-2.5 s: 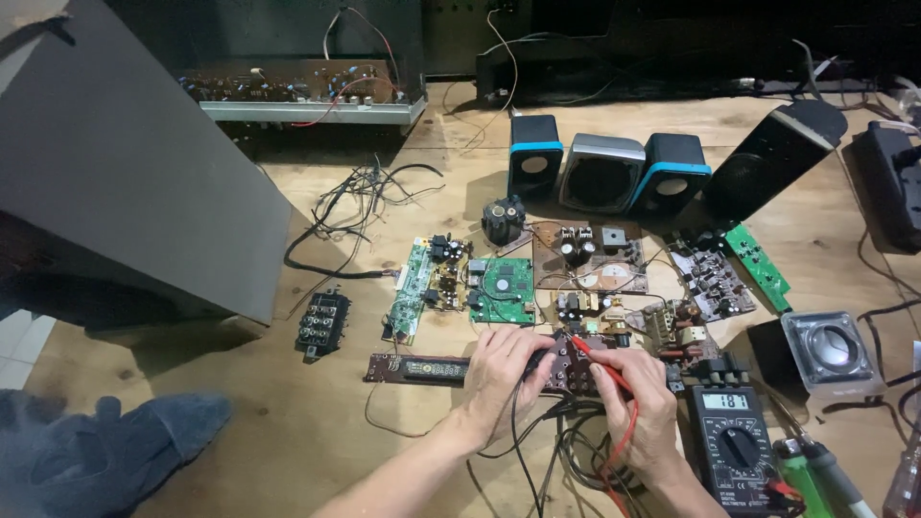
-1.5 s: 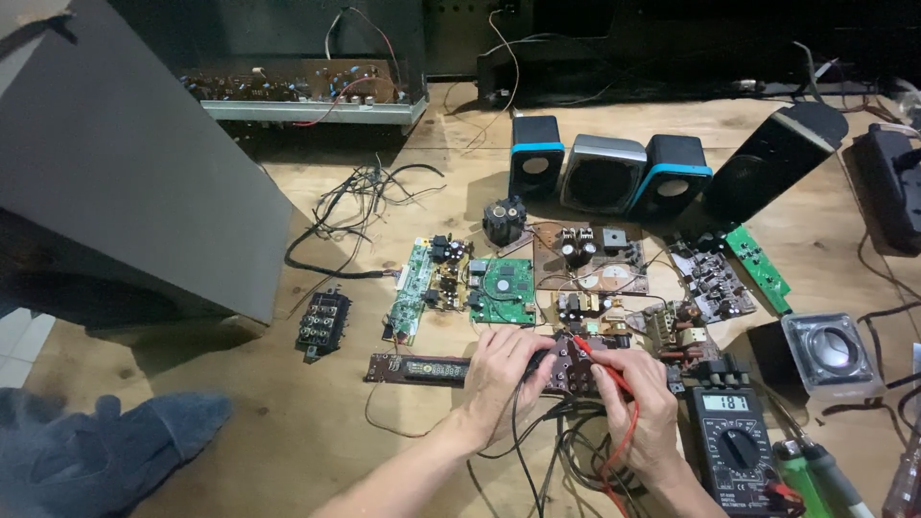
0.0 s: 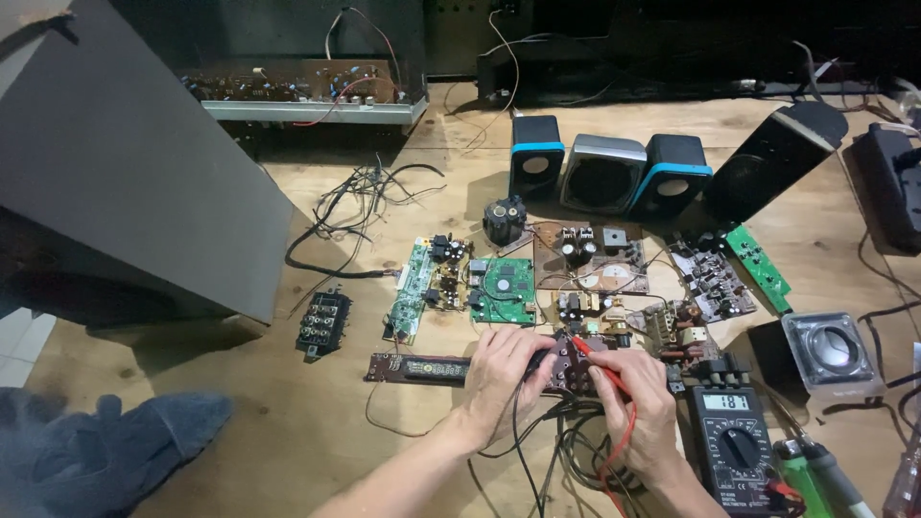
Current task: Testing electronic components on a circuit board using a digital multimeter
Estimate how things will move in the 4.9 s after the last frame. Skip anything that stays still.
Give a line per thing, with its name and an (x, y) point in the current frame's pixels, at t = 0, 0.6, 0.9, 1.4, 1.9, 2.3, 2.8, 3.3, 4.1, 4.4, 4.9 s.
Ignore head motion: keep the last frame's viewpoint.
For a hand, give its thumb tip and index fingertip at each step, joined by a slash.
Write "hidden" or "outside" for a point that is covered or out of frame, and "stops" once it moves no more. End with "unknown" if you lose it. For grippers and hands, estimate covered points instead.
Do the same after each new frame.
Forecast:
black multimeter probe: (537, 358) (538, 357) (538, 359) (539, 358) (540, 358) (528, 359) (468, 313) (479, 319) (478, 320) stops
left hand: (552, 359)/(550, 345) (552, 359)/(550, 344) (552, 359)/(550, 344) (554, 359)/(551, 344) (553, 360)/(551, 345) (539, 355)/(538, 342) (482, 315)/(477, 307) (492, 326)/(492, 311) stops

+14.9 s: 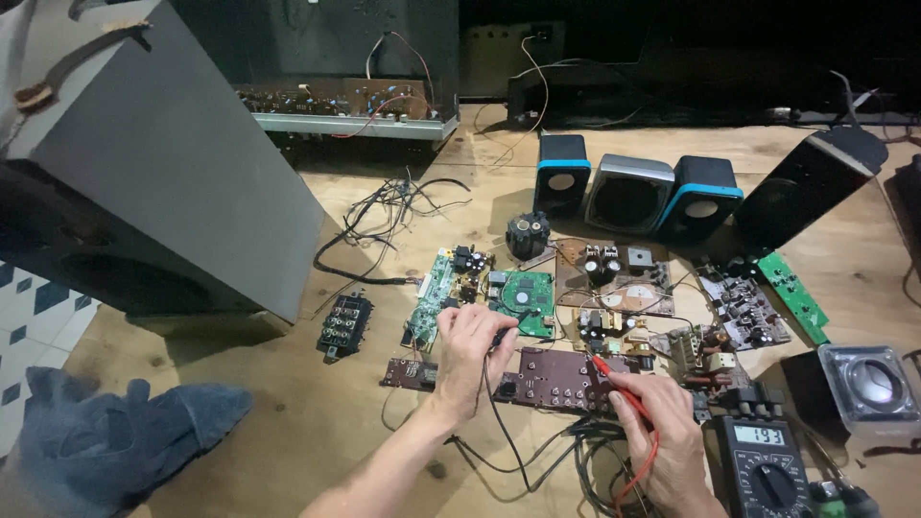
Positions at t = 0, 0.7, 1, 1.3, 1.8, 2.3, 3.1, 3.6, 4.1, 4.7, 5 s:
black multimeter probe: (505, 331) (507, 331) (508, 332) (511, 332) (510, 335) (514, 334) (506, 331) (519, 326) (520, 327) (473, 310) (473, 310)
left hand: (515, 334)/(517, 326) (519, 335)/(520, 328) (518, 336)/(522, 328) (522, 337)/(524, 326) (520, 339)/(522, 331) (525, 341)/(528, 328) (517, 336)/(517, 324) (533, 328)/(536, 318) (531, 329)/(532, 322) (487, 312)/(486, 313) (485, 315)/(485, 314)

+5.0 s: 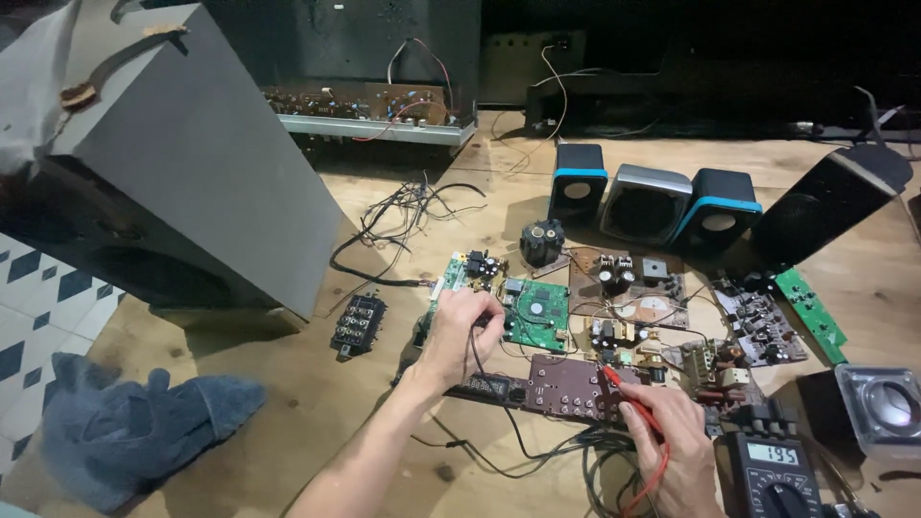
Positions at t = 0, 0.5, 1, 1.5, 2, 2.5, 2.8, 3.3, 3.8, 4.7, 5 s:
black multimeter probe: (486, 317) (483, 317) (504, 333) (510, 345) (529, 349) (530, 347) (533, 344) (531, 346) (504, 284) (500, 282) (534, 347)
left hand: (498, 321)/(498, 321) (496, 316)/(496, 315) (519, 335)/(521, 336) (524, 345)/(524, 345) (552, 358)/(556, 349) (549, 358)/(546, 356) (540, 361)/(549, 351) (535, 362)/(543, 359) (522, 300)/(528, 285) (517, 301)/(521, 283) (542, 368)/(550, 353)

